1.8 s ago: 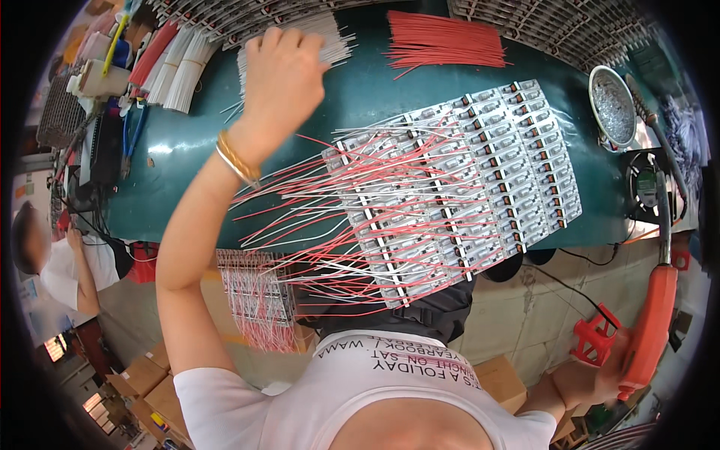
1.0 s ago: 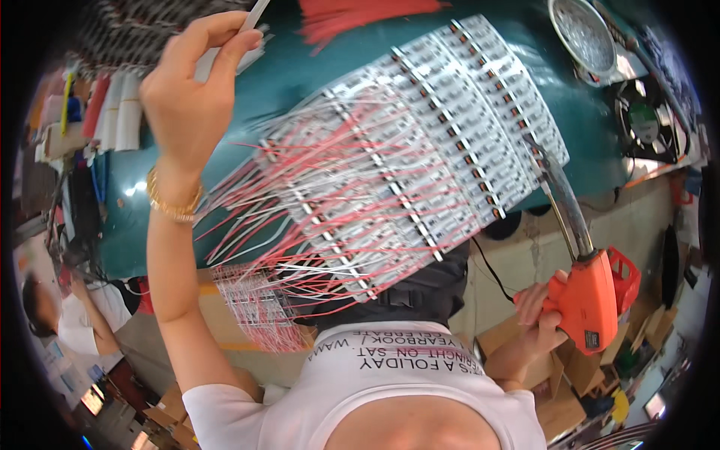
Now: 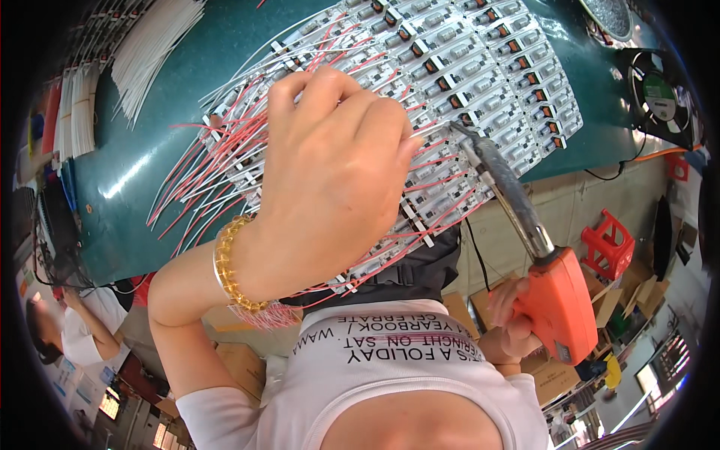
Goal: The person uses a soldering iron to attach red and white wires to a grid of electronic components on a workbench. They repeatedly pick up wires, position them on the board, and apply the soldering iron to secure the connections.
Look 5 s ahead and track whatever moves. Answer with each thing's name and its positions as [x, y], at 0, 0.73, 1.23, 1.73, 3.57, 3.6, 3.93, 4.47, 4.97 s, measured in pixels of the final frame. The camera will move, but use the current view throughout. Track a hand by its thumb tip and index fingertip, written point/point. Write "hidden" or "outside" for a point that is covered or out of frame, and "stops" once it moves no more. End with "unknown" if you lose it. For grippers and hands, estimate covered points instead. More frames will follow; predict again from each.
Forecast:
orange soldering gun: [548, 264] [549, 259] [536, 258] [556, 262] [536, 270] [536, 270] [551, 278] [551, 290] [544, 285]
small bunch of white wires: [420, 134] [420, 132] [420, 131] [417, 129] [442, 168] [441, 168] [439, 166] [453, 182] [452, 179]
right hand: [502, 325]/[519, 274] [520, 332]/[523, 262] [498, 322]/[496, 286] [529, 332]/[530, 265] [509, 334]/[504, 299] [507, 334]/[504, 300] [524, 351]/[529, 280] [516, 359]/[522, 292] [512, 348]/[493, 324]

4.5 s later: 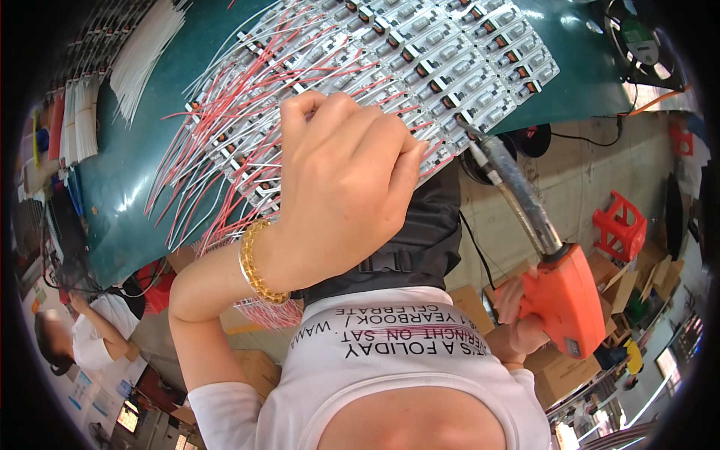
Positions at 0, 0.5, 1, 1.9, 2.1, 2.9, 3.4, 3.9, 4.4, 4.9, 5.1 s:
orange soldering gun: [557, 259] [549, 255] [546, 258] [541, 257] [549, 264] [636, 156] [542, 8] [554, 32] [562, 35] [544, 53] [557, 56]
small bunch of white wires: [428, 142] [427, 139] [427, 138] [437, 150] [439, 152] outside outside outside outside outside outside
left hand: [407, 147]/[403, 156] [405, 144]/[400, 158] [406, 145]/[398, 157] [417, 160]/[413, 169] [418, 162]/[414, 169] outside outside outside outside outside outside
right hand: [525, 338]/[526, 265] [519, 326]/[500, 304] [517, 313]/[499, 297] [522, 327]/[500, 312] [520, 326]/[503, 305] [613, 241]/[609, 164] [590, 69]/[549, 63] [566, 100]/[557, 87] [583, 103]/[562, 83] [555, 130]/[552, 114] [551, 140]/[552, 116]

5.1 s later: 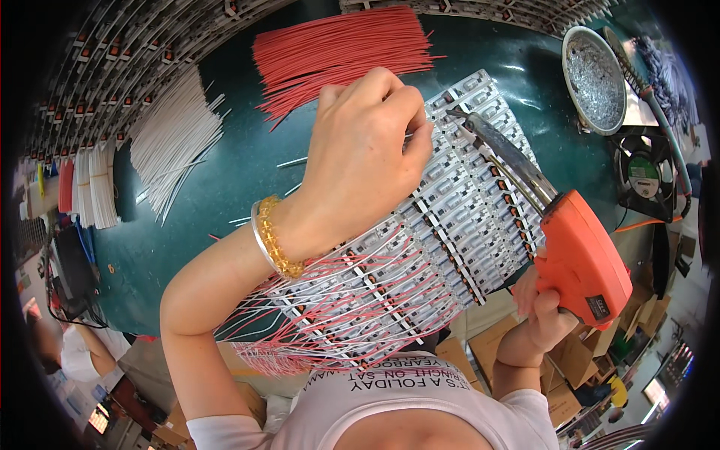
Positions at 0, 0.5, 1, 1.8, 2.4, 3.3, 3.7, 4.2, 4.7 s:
orange soldering gun: [559, 208] [588, 230] [588, 240] [555, 222] [561, 228] [552, 242] [553, 242] [547, 254] [557, 261]
small bunch of white wires: hidden hidden hidden [421, 138] [421, 139] [430, 159] [433, 155] [431, 174] [431, 171]
left hand: [421, 130]/[408, 127] [292, 98]/[278, 92] [176, 125]/[174, 130] [428, 142]/[407, 143] [427, 141]/[408, 144] [431, 159]/[418, 169] [429, 159]/[417, 164] [434, 170]/[426, 173] [432, 168]/[424, 171]
right hand: [532, 295]/[541, 254] [564, 310]/[559, 244] [564, 318]/[558, 254] [548, 307]/[537, 252] [546, 317]/[543, 252] [536, 323]/[535, 266] [551, 318]/[536, 264] [534, 332]/[531, 277] [537, 337]/[537, 272]

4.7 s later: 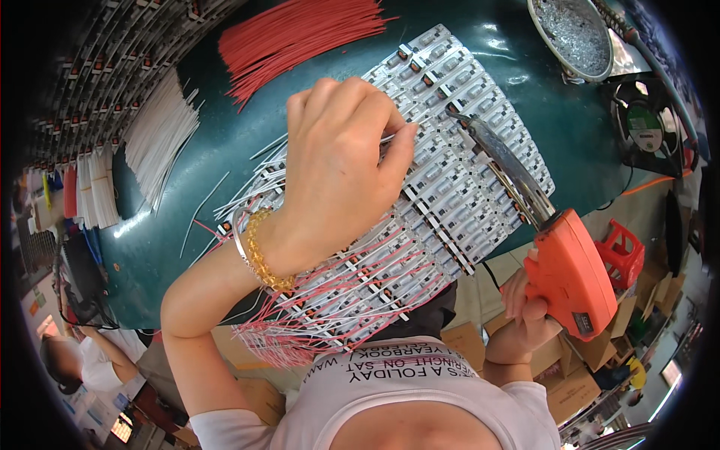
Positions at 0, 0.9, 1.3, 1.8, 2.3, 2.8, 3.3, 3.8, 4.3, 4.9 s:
orange soldering gun: [556, 225] [556, 237] [553, 239] [560, 248] [552, 252] [589, 233] [584, 237] stops
small bunch of white wires: [399, 133] [427, 137] [426, 136] [424, 161] [425, 162] hidden hidden hidden hidden hidden
left hand: [401, 130]/[391, 133] [422, 143]/[410, 152] [420, 143]/[406, 154] [423, 161]/[412, 160] [422, 161]/[411, 159] [371, 150]/[365, 143] [198, 142]/[192, 138] [178, 144]/[178, 134] [176, 152]/[176, 133] [176, 142]/[171, 137]
right hand: [538, 312]/[537, 240] [537, 314]/[534, 251] [526, 316]/[535, 253] [543, 319]/[540, 262] [523, 331]/[529, 266] [560, 309]/[554, 241] [555, 312]/[550, 246] [555, 307]/[550, 248] [553, 302]/[549, 249] [553, 301]/[550, 248]

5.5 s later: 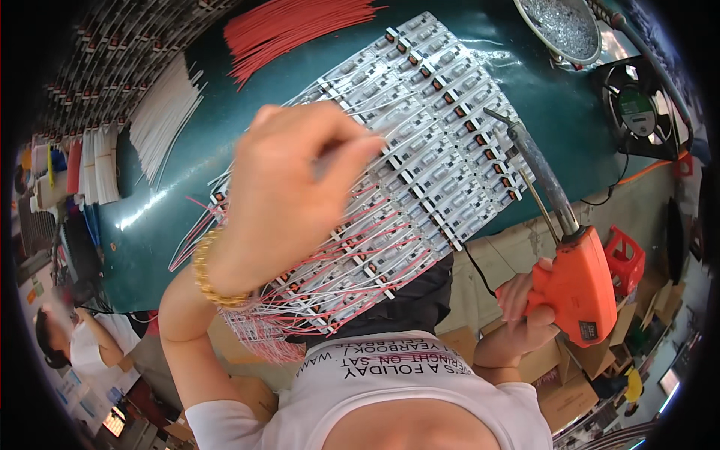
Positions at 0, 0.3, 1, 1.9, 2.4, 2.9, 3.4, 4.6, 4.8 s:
orange soldering gun: [576, 240] [558, 256] [554, 259] [551, 270] [554, 273] [562, 281] [543, 278] [543, 284] [551, 292]
small bunch of white wires: [380, 135] [421, 150] [424, 151] [447, 164] [447, 163] [462, 169] [468, 167] [453, 190] [454, 189]
left hand: [370, 140]/[355, 142] [423, 154]/[408, 158] [421, 156]/[410, 158] [444, 166]/[435, 171] [443, 165]/[433, 170] [457, 172]/[447, 173] [455, 170]/[449, 177] [444, 195]/[438, 197] [446, 194]/[438, 198]
right hand: [546, 309]/[538, 256] [536, 329]/[530, 262] [528, 340]/[521, 274] [525, 336]/[526, 282] [526, 336]/[525, 282] [532, 343]/[535, 277] [519, 335]/[503, 312] [518, 345]/[514, 307] [521, 346]/[521, 306]

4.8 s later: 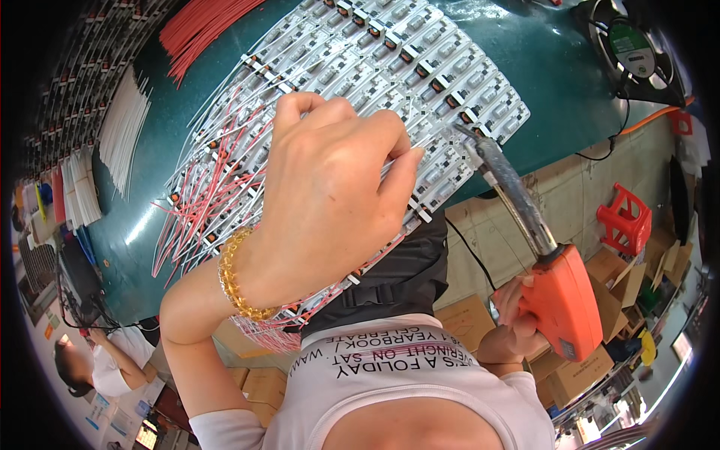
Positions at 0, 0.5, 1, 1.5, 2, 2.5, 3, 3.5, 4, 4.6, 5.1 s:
orange soldering gun: [555, 259] [567, 259] [548, 263] [557, 262] [559, 262] [572, 271] [543, 273] [569, 273] [587, 219] [591, 189] [612, 160]
small bunch of white wires: [412, 148] [415, 150] [440, 156] [436, 155] [435, 156] [453, 164] [442, 164] [446, 164] hidden hidden hidden
left hand: [403, 156]/[392, 162] [405, 156]/[396, 160] [429, 160]/[421, 168] [429, 158]/[417, 167] [427, 159]/[416, 166] [440, 166]/[435, 172] [436, 167]/[426, 169] [436, 165]/[427, 172] [145, 133]/[144, 135] outside [234, 23]/[227, 29]
right hand: [523, 325]/[522, 276] [536, 333]/[536, 254] [530, 335]/[522, 291] [530, 334]/[524, 274] [530, 334]/[534, 259] [539, 339]/[542, 266] [520, 336]/[510, 302] [535, 339]/[536, 273] [549, 300]/[549, 225] [553, 267]/[551, 201] [573, 255]/[571, 168]

